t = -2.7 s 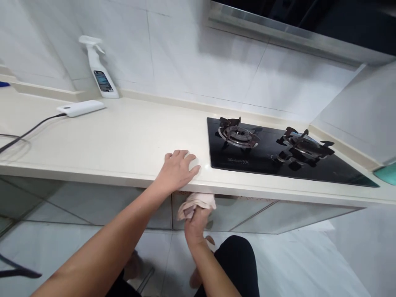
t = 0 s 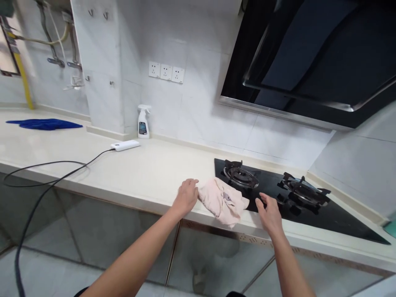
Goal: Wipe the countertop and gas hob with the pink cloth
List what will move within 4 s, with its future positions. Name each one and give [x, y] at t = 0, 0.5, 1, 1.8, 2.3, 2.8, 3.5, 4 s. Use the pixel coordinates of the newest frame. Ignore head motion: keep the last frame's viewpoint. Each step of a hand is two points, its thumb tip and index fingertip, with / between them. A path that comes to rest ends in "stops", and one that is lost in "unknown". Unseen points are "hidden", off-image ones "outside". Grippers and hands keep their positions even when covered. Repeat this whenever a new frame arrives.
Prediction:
pink cloth: [222, 200] [222, 202] [147, 184] [216, 214] [145, 200] [110, 188] [219, 216] [137, 194]
left hand: [193, 190]/[197, 183] [249, 213]/[240, 199] [155, 185]/[153, 178] [229, 244]/[228, 217] [131, 219]/[133, 202] [110, 206]/[110, 185] [223, 243]/[227, 223] [130, 207]/[129, 194]
right hand: [257, 200]/[258, 196] [249, 211]/[243, 204] [248, 213]/[245, 205] [249, 211]/[249, 204] unknown

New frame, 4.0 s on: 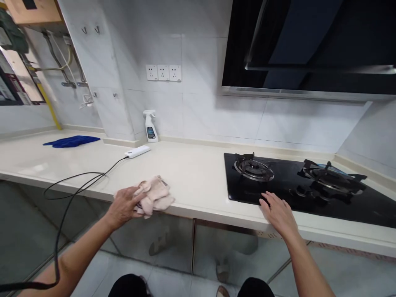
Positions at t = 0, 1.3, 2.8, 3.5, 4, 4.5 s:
pink cloth: [152, 196] [214, 206] [275, 197] hidden hidden [172, 157]
left hand: [147, 208]/[145, 196] [185, 183]/[184, 183] [185, 188]/[184, 183] [185, 190]/[186, 185] [189, 196]/[188, 189] [183, 191]/[185, 186]
right hand: [262, 202]/[262, 196] [192, 218]/[197, 203] [262, 188]/[267, 182] unknown

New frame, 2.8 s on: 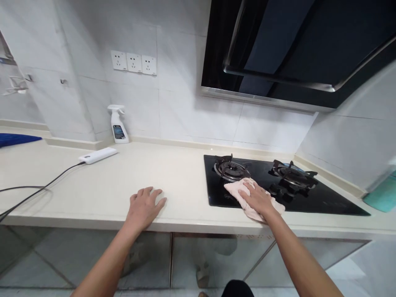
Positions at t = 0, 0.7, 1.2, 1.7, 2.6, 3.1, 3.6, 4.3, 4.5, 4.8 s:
pink cloth: [252, 199] hidden hidden [146, 162] [189, 199] hidden hidden [106, 199] [112, 227] [138, 286]
left hand: [161, 198]/[160, 192] [161, 200]/[162, 194] [166, 207]/[165, 199] [158, 203]/[160, 196] [93, 194]/[97, 193] [95, 197]/[96, 197] [90, 194]/[90, 192] [69, 189]/[75, 185] [76, 187]/[83, 187] [93, 187]/[92, 192]

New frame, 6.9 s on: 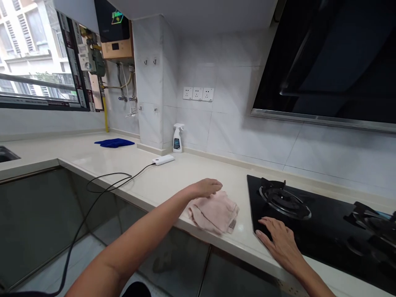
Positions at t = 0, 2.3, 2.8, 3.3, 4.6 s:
pink cloth: [214, 212] [207, 164] [207, 165] [235, 195] [226, 194]
left hand: [217, 183]/[216, 184] [212, 164]/[210, 160] [215, 164]/[212, 161] [249, 197]/[248, 189] [236, 194]/[235, 189]

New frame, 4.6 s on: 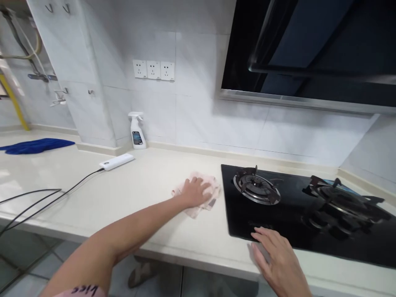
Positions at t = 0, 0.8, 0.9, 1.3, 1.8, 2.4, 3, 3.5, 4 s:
pink cloth: [198, 194] [219, 175] [220, 180] [223, 202] [257, 228] [143, 206] [116, 224] [224, 255] [126, 211]
left hand: [209, 193]/[208, 186] [231, 179]/[228, 172] [232, 183]/[230, 176] [239, 206]/[239, 200] [283, 261]/[282, 249] [161, 208]/[160, 192] [131, 221]/[129, 212] [238, 282]/[236, 253] [145, 200]/[144, 190]
right hand: [253, 246]/[252, 236] [256, 240]/[252, 234] [257, 240]/[253, 234] [257, 241]/[254, 236] [282, 244]/[278, 230] [308, 243]/[303, 239] [306, 248]/[307, 240] unknown

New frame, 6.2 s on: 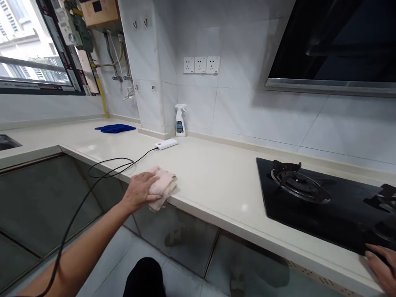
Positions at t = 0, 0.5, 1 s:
pink cloth: [158, 186] [153, 188] [260, 230]
left hand: [162, 196]/[159, 180] [163, 192]/[156, 183] [273, 256]/[269, 232]

